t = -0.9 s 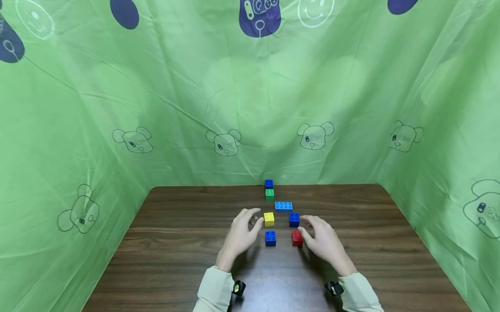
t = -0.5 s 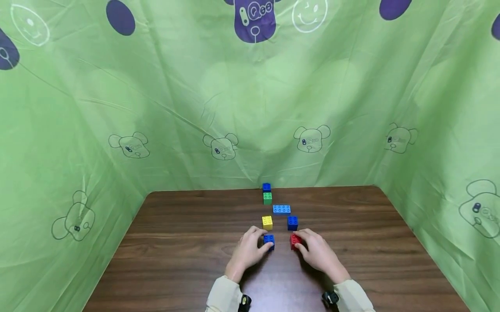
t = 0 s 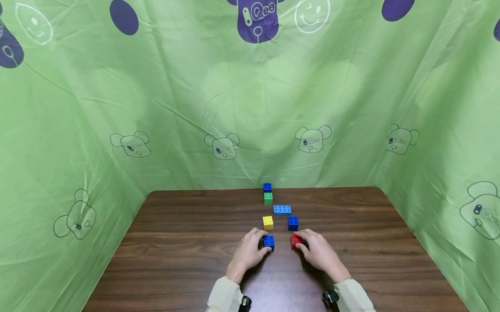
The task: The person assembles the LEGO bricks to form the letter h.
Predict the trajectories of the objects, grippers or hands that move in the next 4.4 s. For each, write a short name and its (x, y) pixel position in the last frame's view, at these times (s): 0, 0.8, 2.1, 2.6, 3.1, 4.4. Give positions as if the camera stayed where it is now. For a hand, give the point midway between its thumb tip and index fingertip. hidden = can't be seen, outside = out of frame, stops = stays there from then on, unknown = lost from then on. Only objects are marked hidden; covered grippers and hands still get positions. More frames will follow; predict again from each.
dark blue square brick: (269, 242) (257, 252) (257, 253) stops
red square brick: (296, 241) (296, 241) (273, 232) (256, 242) (255, 246) (256, 246)
left hand: (269, 244) (257, 254) stops
right hand: (295, 240) (295, 240) (270, 232) (253, 242) (252, 248) (254, 248)

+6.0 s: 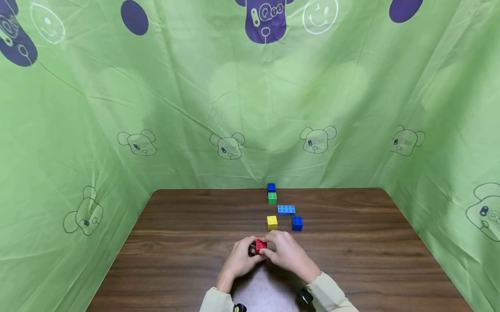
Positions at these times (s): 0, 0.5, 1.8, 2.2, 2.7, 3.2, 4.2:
red square brick: (261, 246) (247, 244) (229, 238) stops
left hand: (263, 253) (247, 250) (228, 243) (227, 237) (243, 205) (274, 209) (274, 224)
right hand: (259, 249) (276, 225) (296, 222) stops

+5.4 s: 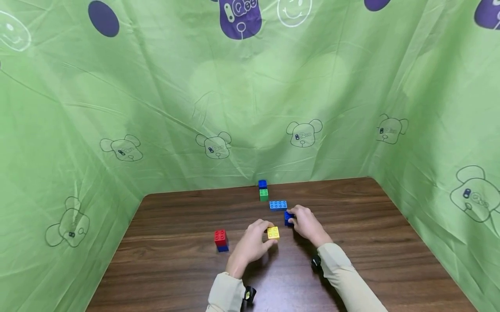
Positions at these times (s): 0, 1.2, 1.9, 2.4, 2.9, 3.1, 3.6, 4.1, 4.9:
yellow square brick: (273, 233) (273, 248) (273, 248) (273, 248) (275, 254) stops
dark blue square brick: (288, 218) (289, 218) (288, 218) (278, 232) (273, 244) stops
left hand: (275, 237) (275, 253) stops
right hand: (288, 217) (288, 217) (287, 216) (277, 231) (272, 244) stops

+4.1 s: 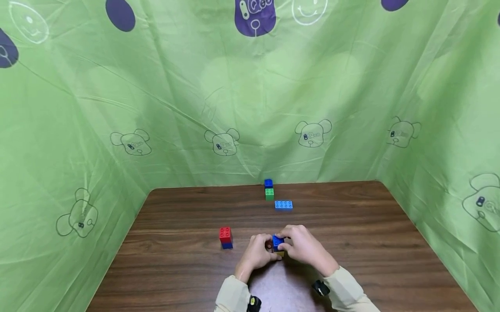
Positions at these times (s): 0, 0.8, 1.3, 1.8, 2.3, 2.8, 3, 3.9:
dark blue square brick: (227, 245) (227, 245) (227, 245) (228, 246) (229, 246) (230, 246) (231, 247) (263, 249)
red square brick: (226, 235) (226, 235) (226, 235) (227, 235) (228, 234) (228, 234) (228, 234) (260, 236)
yellow square brick: (280, 253) (280, 254) (278, 253) (281, 244) (290, 240) (296, 245) stops
dark blue square brick: (278, 242) (278, 242) (277, 242) (283, 232) (292, 229) (297, 234) stops
left hand: (278, 255) (279, 255) (279, 253) (249, 228) (228, 235) (228, 235) (228, 236) (264, 237)
right hand: (276, 243) (276, 244) (275, 245) (282, 234) (291, 230) (296, 236) stops

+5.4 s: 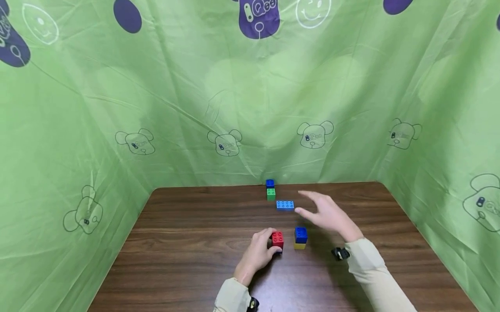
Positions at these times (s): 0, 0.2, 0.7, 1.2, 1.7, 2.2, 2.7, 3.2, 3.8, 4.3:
light blue long brick: (285, 205) (285, 205) (285, 205) (284, 205) (286, 205) (289, 199) (292, 218) (291, 227) stops
right hand: (297, 202) (292, 190) (281, 198) (283, 209) (284, 206) (289, 200) (291, 222) (289, 231) stops

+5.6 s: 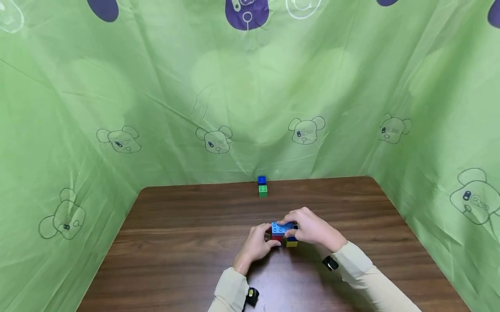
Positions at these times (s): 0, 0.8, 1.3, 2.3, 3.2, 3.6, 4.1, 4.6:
red square brick: (277, 237) (277, 238) (279, 236) (297, 230) stops
yellow square brick: (291, 244) (291, 244) (293, 241) (311, 235) stops
dark blue square brick: (292, 238) (295, 233) (296, 230) (315, 225) stops
light blue long brick: (283, 228) (283, 228) (285, 226) (305, 221) stops
green square brick: (263, 191) (263, 191) (263, 191) (263, 191) (266, 193) (266, 194) (269, 191) (291, 194)
left hand: (279, 238) (279, 239) (279, 238) (263, 185) (265, 194) (263, 195) (268, 190) (293, 192)
right hand: (281, 232) (285, 233) (287, 229) (308, 224) stops

